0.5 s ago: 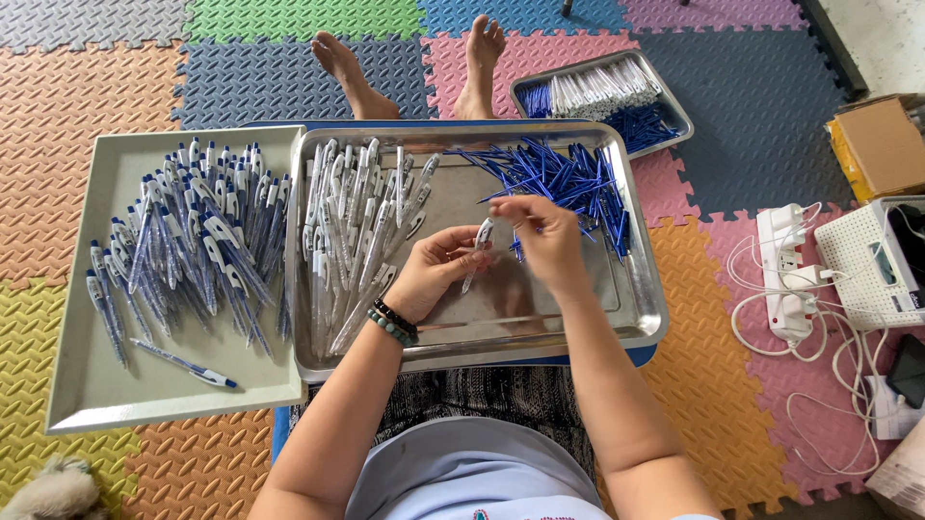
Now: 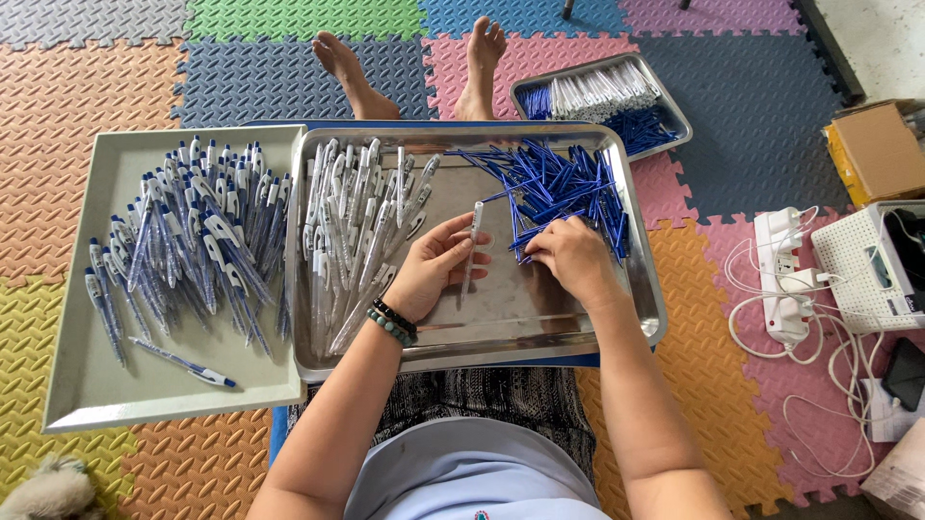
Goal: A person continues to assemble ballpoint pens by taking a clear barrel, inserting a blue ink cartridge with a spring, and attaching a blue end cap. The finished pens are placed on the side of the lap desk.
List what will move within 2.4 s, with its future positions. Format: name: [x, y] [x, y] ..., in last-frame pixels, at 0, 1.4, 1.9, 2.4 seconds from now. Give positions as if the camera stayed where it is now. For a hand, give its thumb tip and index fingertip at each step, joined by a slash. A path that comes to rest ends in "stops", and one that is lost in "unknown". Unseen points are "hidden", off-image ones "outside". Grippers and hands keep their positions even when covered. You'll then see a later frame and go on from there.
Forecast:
blue ink cartridge: hidden [524, 183] [499, 199] [475, 249]
left hand: [472, 242]/[477, 216] [489, 257]/[487, 230] [488, 253]/[486, 228] [477, 245]/[482, 225]
right hand: [533, 257]/[531, 253] [539, 173]/[559, 144] [495, 199]/[509, 169] [487, 207]/[481, 204]

